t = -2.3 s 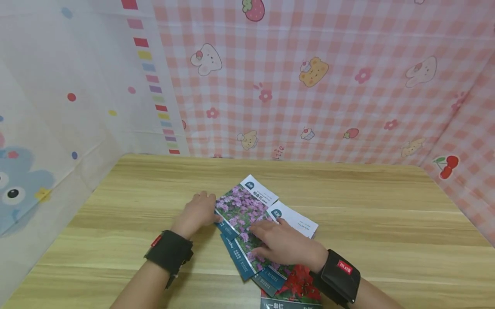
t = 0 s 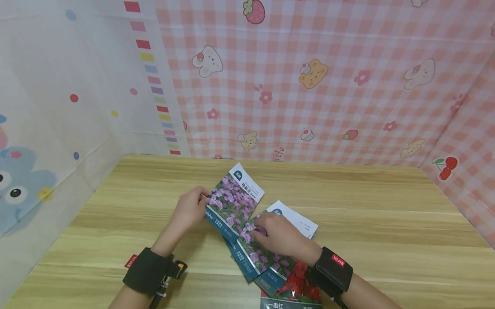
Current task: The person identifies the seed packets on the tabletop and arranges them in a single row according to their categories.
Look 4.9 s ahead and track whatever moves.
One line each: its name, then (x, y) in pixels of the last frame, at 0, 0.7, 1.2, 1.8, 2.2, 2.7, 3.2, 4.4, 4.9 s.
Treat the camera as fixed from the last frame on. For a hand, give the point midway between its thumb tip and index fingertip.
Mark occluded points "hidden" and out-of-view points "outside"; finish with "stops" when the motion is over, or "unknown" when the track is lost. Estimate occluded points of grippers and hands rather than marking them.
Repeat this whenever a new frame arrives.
purple flower seed packet: (234, 203) (233, 194) (234, 195) (230, 194) (212, 192) (184, 202) (167, 212) hidden hidden
left hand: (209, 194) (207, 199) (209, 203) (204, 204) (187, 200) (163, 206) (143, 218) unknown
right hand: (256, 231) (247, 216) (251, 216) (247, 216) (241, 213) (228, 229) (222, 238) (212, 258) (212, 260)

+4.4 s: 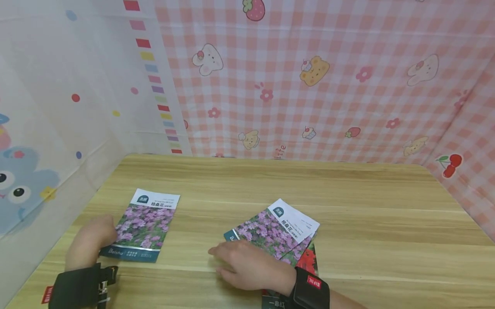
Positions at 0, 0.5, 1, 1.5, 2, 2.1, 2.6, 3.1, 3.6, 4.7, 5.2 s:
right hand: (213, 257) (213, 259) (216, 254) (235, 236) (254, 224) (260, 222) (285, 213) (300, 215) (300, 225) (301, 225) (300, 219)

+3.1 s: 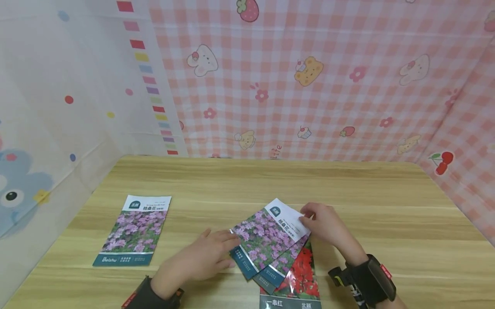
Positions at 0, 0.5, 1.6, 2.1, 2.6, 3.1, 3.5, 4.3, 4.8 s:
purple flower seed packet: (265, 238) (264, 238) (264, 237) (263, 234) (260, 238) (258, 241) (253, 234) (221, 218) (202, 218)
left hand: (237, 248) (244, 265) (243, 264) (234, 238) (229, 227) (231, 228) (226, 225) (199, 215) (184, 215)

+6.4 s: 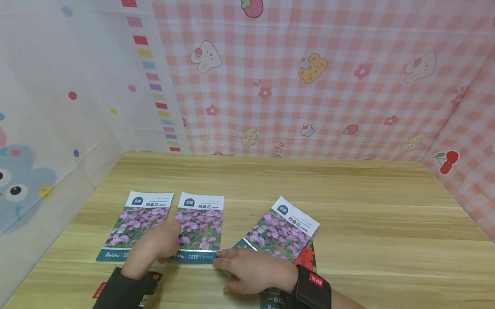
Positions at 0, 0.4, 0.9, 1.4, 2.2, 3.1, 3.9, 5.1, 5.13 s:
left hand: (179, 236) (178, 240) (190, 235) (197, 235) unknown
right hand: (218, 269) (218, 269) (217, 270) (216, 270) (214, 270) (215, 269) (221, 262) (252, 227) (253, 227)

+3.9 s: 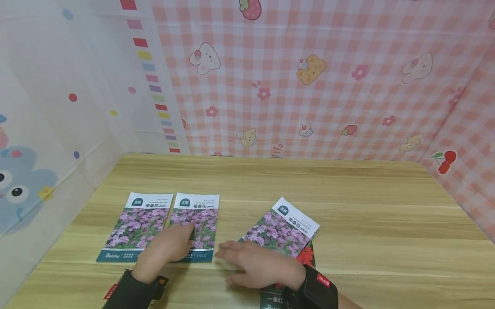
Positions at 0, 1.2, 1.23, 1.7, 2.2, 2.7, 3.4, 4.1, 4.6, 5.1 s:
left hand: (196, 231) (219, 227) (220, 228) (238, 241) (250, 257) (253, 271) (251, 278) unknown
right hand: (221, 263) (252, 228) (252, 227) (262, 218) (276, 207) (288, 204) (299, 210) (301, 216) (302, 215) (301, 211)

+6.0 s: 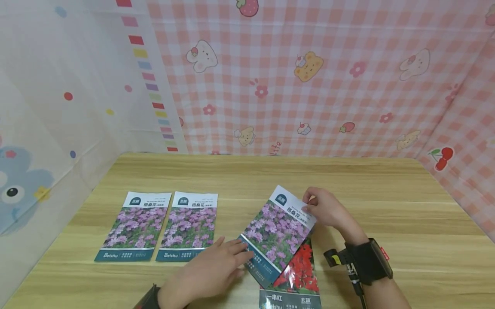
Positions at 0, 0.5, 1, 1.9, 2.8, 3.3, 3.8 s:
purple flower seed packet: (277, 229) (278, 227) (272, 235) (262, 240) (259, 235) (243, 220) (239, 215)
left hand: (248, 258) (242, 242) (241, 234) (236, 228) (235, 233) (222, 222) (218, 219)

